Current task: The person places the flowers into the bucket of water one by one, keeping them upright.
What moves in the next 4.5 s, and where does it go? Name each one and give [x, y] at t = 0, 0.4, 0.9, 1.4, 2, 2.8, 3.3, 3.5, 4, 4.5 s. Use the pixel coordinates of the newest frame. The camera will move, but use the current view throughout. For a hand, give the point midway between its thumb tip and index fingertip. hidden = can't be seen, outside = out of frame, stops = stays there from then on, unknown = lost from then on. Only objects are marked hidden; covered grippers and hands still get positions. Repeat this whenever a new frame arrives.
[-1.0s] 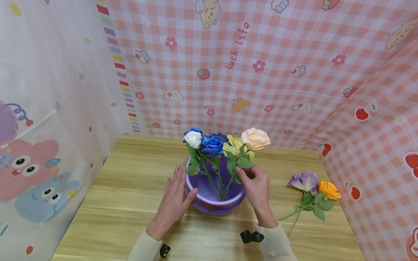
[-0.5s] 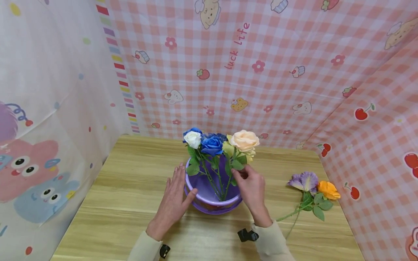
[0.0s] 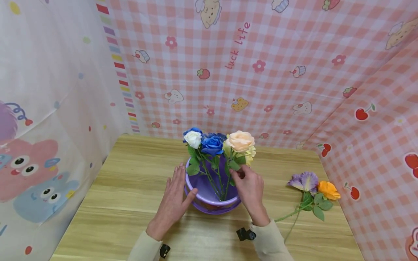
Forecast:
peach rose: [240, 143] [234, 149] [248, 146] stops
right hand: [231, 169] [232, 169] [246, 171] [266, 176] [292, 185] [302, 196] [298, 203] stops

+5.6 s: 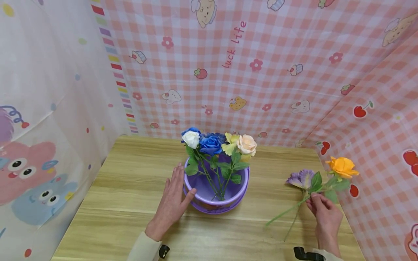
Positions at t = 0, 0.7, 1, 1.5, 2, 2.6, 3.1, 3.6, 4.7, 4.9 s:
orange rose: [342, 169] [343, 155] [342, 147] [338, 136] [330, 124] [312, 112] [282, 114] [250, 121] [228, 129] [227, 130]
right hand: [306, 189] [304, 180] [303, 175] [295, 168] [285, 159] [269, 150] [249, 151] [232, 159] [224, 164] [223, 165]

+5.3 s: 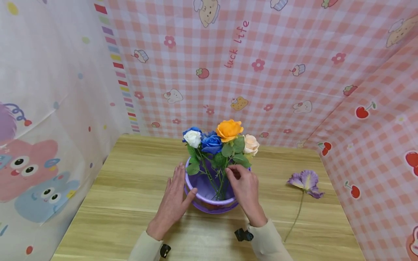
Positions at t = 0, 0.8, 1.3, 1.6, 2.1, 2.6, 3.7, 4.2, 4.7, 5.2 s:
purple iris: [306, 183] [306, 183] [306, 183] [306, 183] [306, 183] [306, 183] [308, 183] [311, 182] [316, 169] [321, 156]
right hand: [225, 166] [249, 174] [275, 177] [288, 180] [297, 187] [298, 193] [296, 202] [297, 202] [302, 193] [303, 183]

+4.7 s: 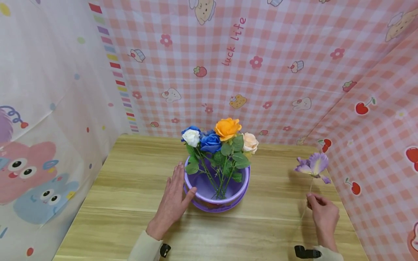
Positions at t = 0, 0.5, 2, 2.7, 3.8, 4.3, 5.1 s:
purple iris: [313, 167] [316, 154] [295, 123] [263, 117] [234, 131] [235, 140] [254, 147]
right hand: [302, 190] [302, 181] [280, 157] [252, 150] [229, 160] [228, 167] [239, 172]

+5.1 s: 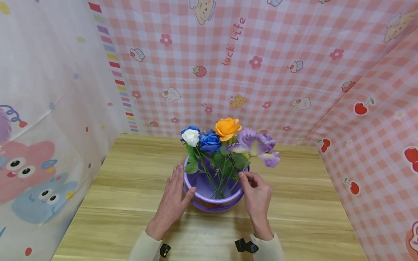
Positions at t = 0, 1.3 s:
purple iris: [253, 147] [247, 163]
right hand: [238, 171] [242, 181]

